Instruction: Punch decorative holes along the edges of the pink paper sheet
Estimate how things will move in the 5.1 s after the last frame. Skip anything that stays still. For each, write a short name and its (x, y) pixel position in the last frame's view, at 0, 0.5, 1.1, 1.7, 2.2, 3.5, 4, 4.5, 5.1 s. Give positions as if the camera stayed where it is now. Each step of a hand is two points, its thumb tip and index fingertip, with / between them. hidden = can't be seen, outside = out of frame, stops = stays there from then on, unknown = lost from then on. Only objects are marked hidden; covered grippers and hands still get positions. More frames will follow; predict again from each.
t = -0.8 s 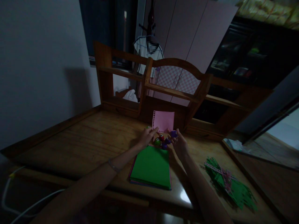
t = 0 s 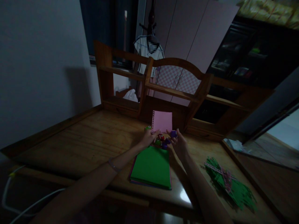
pink paper sheet: (162, 121) (156, 118) (156, 118) (161, 121) (161, 121) (163, 123) stops
purple craft punch: (173, 134) (169, 135) (164, 136) stops
left hand: (161, 130)/(160, 138) (154, 125)/(157, 132) (160, 129)/(159, 134) (162, 130)/(160, 135) (161, 130)/(159, 136) (162, 132)/(160, 136) (163, 134)/(163, 135) stops

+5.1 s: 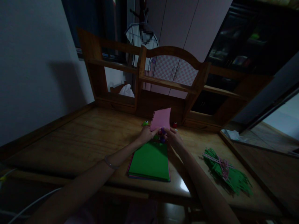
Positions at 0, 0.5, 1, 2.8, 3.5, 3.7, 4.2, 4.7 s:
purple craft punch: (163, 131) (163, 132) (163, 132) (165, 130) (169, 133) (169, 134) hidden hidden

